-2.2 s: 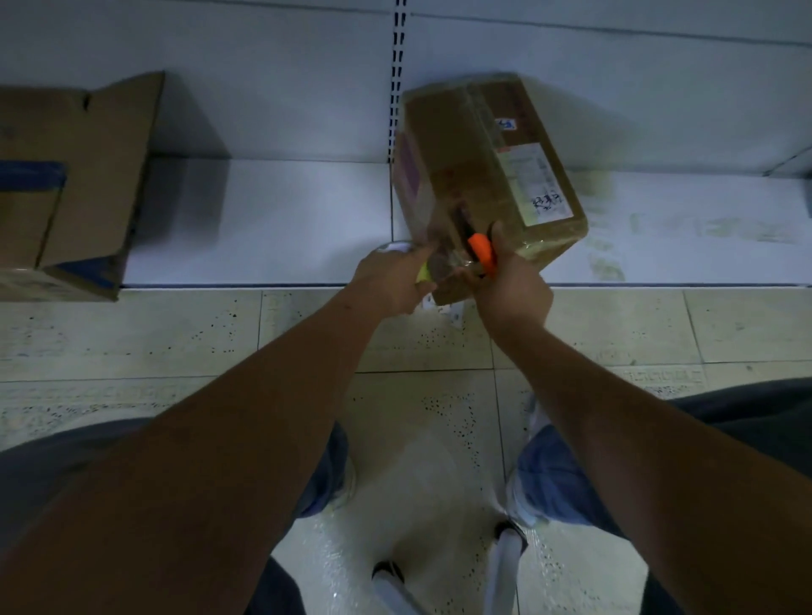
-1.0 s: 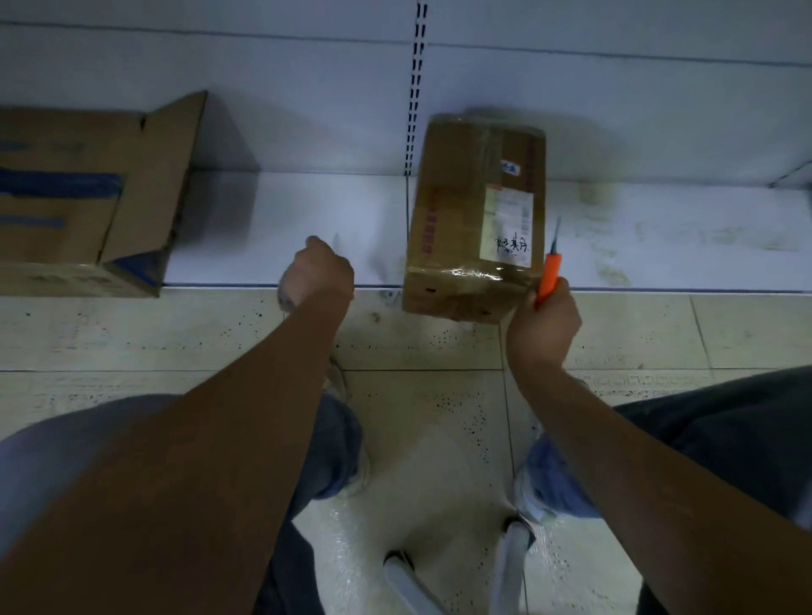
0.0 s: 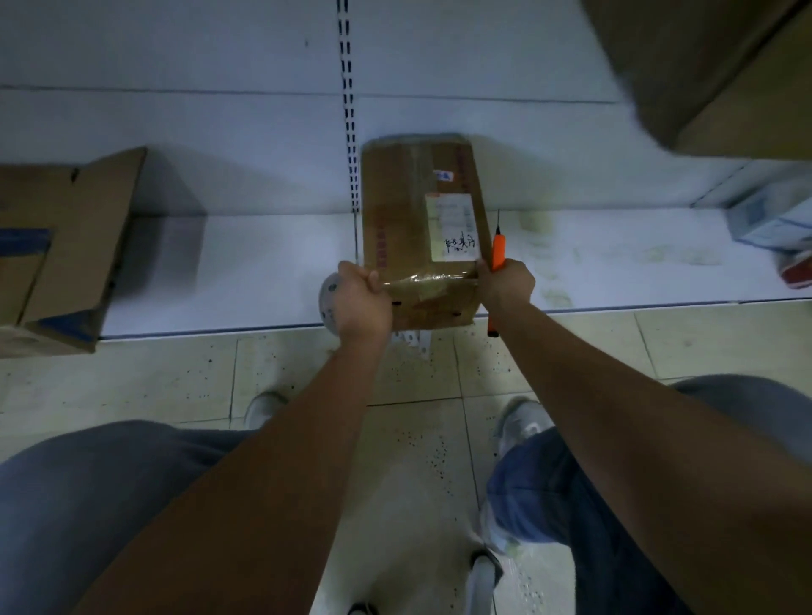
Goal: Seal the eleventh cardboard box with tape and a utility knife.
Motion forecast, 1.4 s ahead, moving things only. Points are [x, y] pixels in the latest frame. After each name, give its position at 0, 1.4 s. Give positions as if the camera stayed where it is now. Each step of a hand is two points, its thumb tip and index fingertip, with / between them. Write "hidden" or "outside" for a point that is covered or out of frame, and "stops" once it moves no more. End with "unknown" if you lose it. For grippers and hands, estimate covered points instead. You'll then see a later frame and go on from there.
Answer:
small cardboard box with white label: [422, 231] outside
roll of clear tape with yellow-green core: [334, 302] [572, 295]
orange utility knife: [499, 257] [638, 216]
left hand: [364, 269]/[365, 276] [618, 235]/[594, 261]
right hand: [479, 259]/[478, 275] [634, 227]/[628, 237]

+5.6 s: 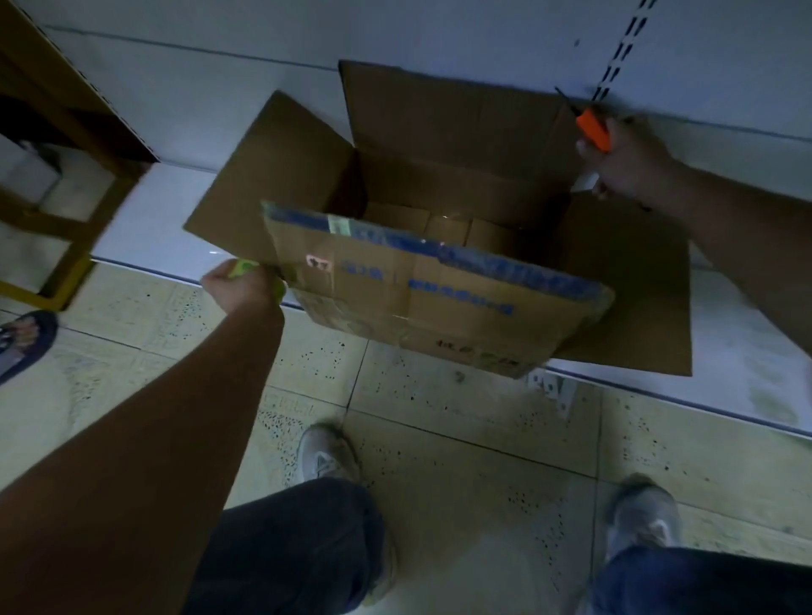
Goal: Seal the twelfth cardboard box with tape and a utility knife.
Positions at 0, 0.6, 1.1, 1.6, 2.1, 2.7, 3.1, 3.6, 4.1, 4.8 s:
cardboard box with blue tape and print: [444, 247] [440, 249] [433, 278] [464, 304] [434, 298] [445, 351] [460, 347] [438, 400] [428, 361] [489, 296]
roll of clear tape with yellow-green core: [258, 276] [256, 302] [220, 348] [263, 324] [249, 300] [257, 318] [304, 324] [392, 357] [398, 192] [277, 380]
orange utility knife: [594, 129] [530, 215] [530, 318] [494, 325] [502, 241] [568, 158] [583, 173] [669, 357] [512, 386] [586, 253]
left hand: [271, 267]/[242, 261] [265, 249]/[252, 262] [244, 307]/[241, 310] [327, 319]/[312, 308] [295, 342]/[296, 322] [292, 374]/[301, 351] [331, 373]/[323, 362] [392, 357]/[384, 359] [428, 211]/[421, 215] [313, 341]/[302, 354]
right hand: [575, 143]/[590, 133] [512, 217]/[575, 164] [525, 324]/[527, 322] [511, 336]/[478, 307] [488, 265]/[465, 202] [548, 177]/[580, 167] [583, 186]/[577, 146] [642, 384]/[653, 392] [484, 393]/[485, 336] [558, 275]/[586, 270]

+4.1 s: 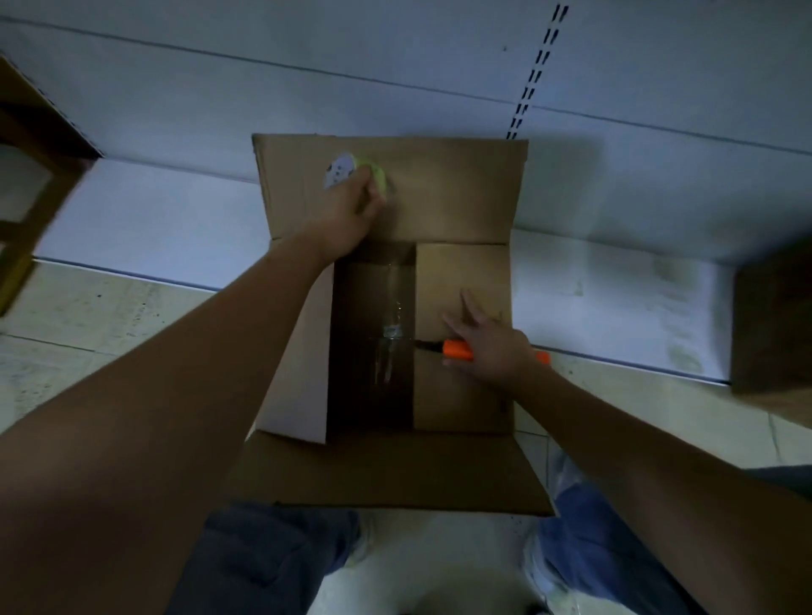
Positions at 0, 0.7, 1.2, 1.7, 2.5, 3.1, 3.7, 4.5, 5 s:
cardboard box with blue tape and print: [391, 336] [443, 274] [445, 271] [443, 283] [444, 283] [449, 287] [449, 287] [447, 279] [477, 279]
roll of clear tape with yellow-green core: [355, 178] [250, 354] [300, 321] [320, 215] [355, 326] [486, 278] [324, 257] [305, 291] [344, 315]
orange utility knife: [467, 351] [521, 229] [487, 324] [487, 277] [479, 263] [581, 247] [606, 261] [590, 286] [465, 265]
left hand: [384, 194]/[377, 198] [283, 317]/[273, 330] [336, 297]/[334, 302] [321, 196]/[326, 201] [385, 297]/[385, 300] [540, 265]/[515, 238] [369, 252]/[323, 245] [342, 266]/[322, 287] [375, 283]/[359, 316]
right hand: [442, 359]/[441, 309] [499, 249]/[522, 244] [497, 334]/[491, 329] [509, 288]/[470, 244] [481, 266]/[469, 251] [534, 249]/[546, 248] [577, 255]/[581, 259] [564, 271]/[577, 286] [468, 264]/[469, 261]

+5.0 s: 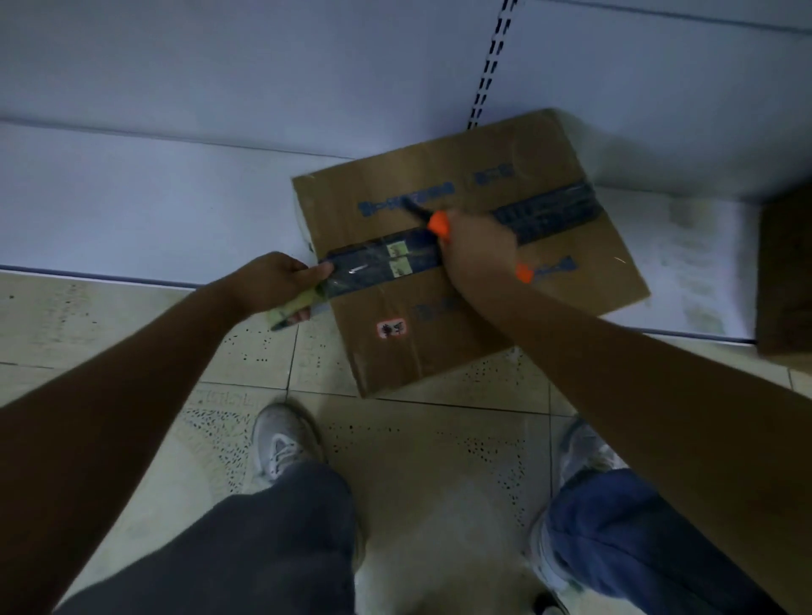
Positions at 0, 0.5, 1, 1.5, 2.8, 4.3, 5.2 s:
cardboard box with blue tape and print: [463, 247] [548, 263] [539, 268] [539, 268] [455, 252] [362, 269] [392, 289]
roll of clear tape with yellow-green core: [297, 307] [387, 339] [375, 339] [360, 346] [265, 222] [236, 326] [304, 541]
orange utility knife: [447, 230] [481, 277] [443, 329] [415, 334] [618, 288] [503, 300] [517, 415]
left hand: [333, 263]/[317, 306] [414, 321]/[397, 302] [394, 327]/[401, 320] [386, 312]/[386, 319] [314, 198]/[298, 192] [230, 292]/[231, 304] [382, 510]/[404, 475]
right hand: [451, 228]/[452, 224] [459, 276]/[496, 226] [424, 338]/[440, 335] [430, 366]/[433, 362] [598, 300]/[600, 310] [482, 310]/[507, 331] [385, 450]/[427, 461]

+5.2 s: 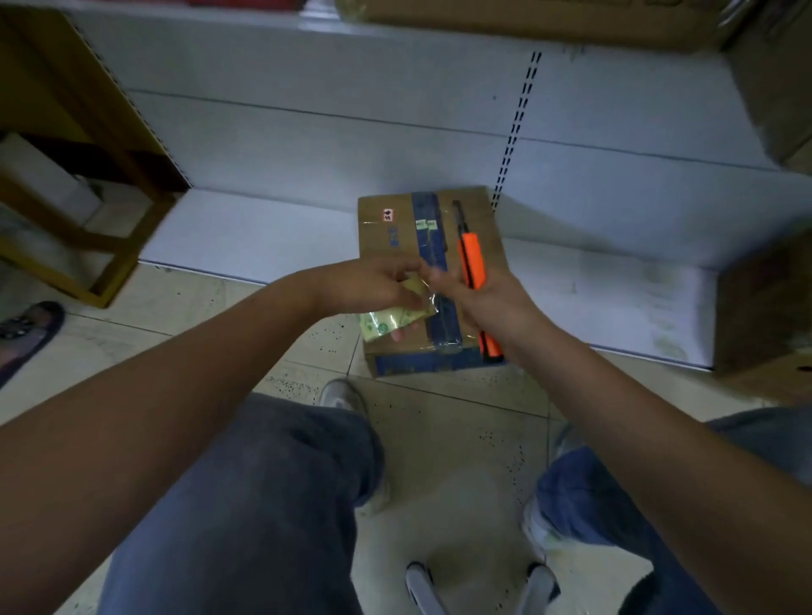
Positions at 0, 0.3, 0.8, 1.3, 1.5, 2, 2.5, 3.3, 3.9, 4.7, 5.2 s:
cardboard box with blue tape and print: [429, 273] [429, 273] [429, 273] [429, 273] [429, 273] [432, 263] [453, 271] [504, 280] [531, 259] [523, 166] [513, 165]
roll of clear tape with yellow-green core: [396, 314] [418, 330] [350, 343] [325, 355] [331, 355] [348, 357] [380, 358] [505, 411] [538, 359] [492, 273] [492, 273]
orange utility knife: [475, 266] [482, 266] [597, 305] [582, 314] [568, 318] [541, 331] [556, 324] [557, 365] [589, 326] [491, 173] [527, 186]
left hand: [426, 304]/[435, 294] [448, 313]/[452, 308] [376, 357]/[364, 336] [341, 352]/[325, 354] [346, 354]/[329, 353] [362, 345]/[355, 343] [393, 350]/[381, 338] [519, 390]/[512, 382] [558, 352]/[556, 352] [510, 230]/[494, 235] [495, 244]/[492, 237]
right hand: [430, 271]/[444, 291] [448, 287]/[466, 298] [560, 317]/[566, 326] [554, 322]/[561, 330] [544, 327]/[549, 334] [529, 338]/[535, 341] [535, 323]/[539, 338] [543, 362]/[545, 385] [568, 328]/[591, 334] [476, 194]/[500, 165] [520, 194]/[539, 176]

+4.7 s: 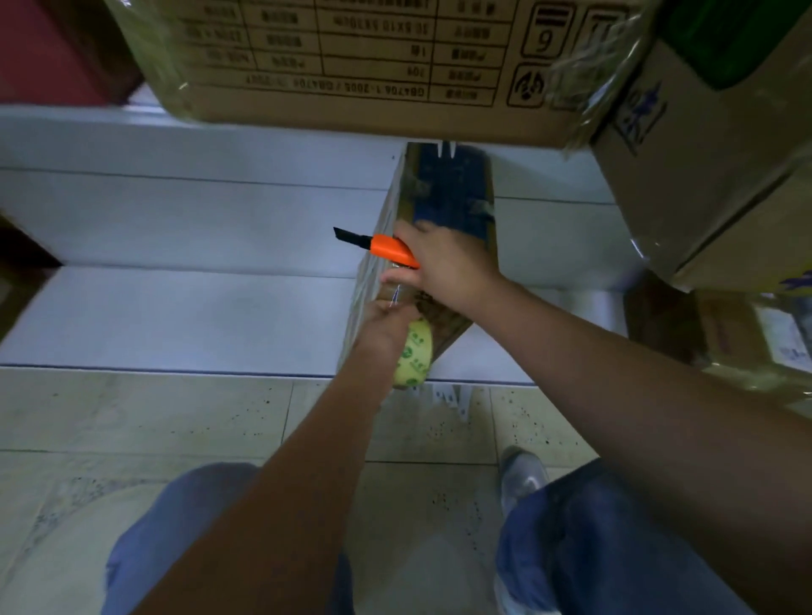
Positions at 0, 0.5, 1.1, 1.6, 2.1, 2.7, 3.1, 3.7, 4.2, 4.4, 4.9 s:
cardboard box with blue tape and print: [425, 241] [412, 247] [387, 251] [398, 255] [427, 270] [506, 339] [505, 343] [454, 373] [495, 395] [487, 396] [493, 389]
roll of clear tape with yellow-green core: [411, 353] [411, 351] [394, 354] [391, 379] [340, 408] [363, 303] [393, 333] [316, 340] [324, 428] [348, 333] [407, 329]
orange utility knife: [393, 250] [430, 267] [392, 300] [431, 288] [578, 285] [508, 358] [561, 400] [607, 349] [568, 279] [539, 267] [506, 229]
left hand: [423, 307]/[409, 310] [411, 321]/[407, 312] [399, 318]/[395, 314] [399, 342]/[398, 344] [328, 382]/[335, 378] [360, 288]/[361, 295] [395, 312]/[401, 319] [312, 288]/[308, 309] [361, 380]/[355, 395] [363, 276]/[370, 290] [422, 286]/[430, 284]
right hand: [381, 274]/[402, 239] [424, 279]/[442, 254] [437, 290]/[417, 281] [478, 295]/[461, 280] [558, 306]/[572, 290] [485, 366]/[512, 356] [525, 394]/[537, 420] [553, 336]/[576, 368] [556, 299]/[581, 298] [521, 283]/[534, 268] [461, 239]/[460, 244]

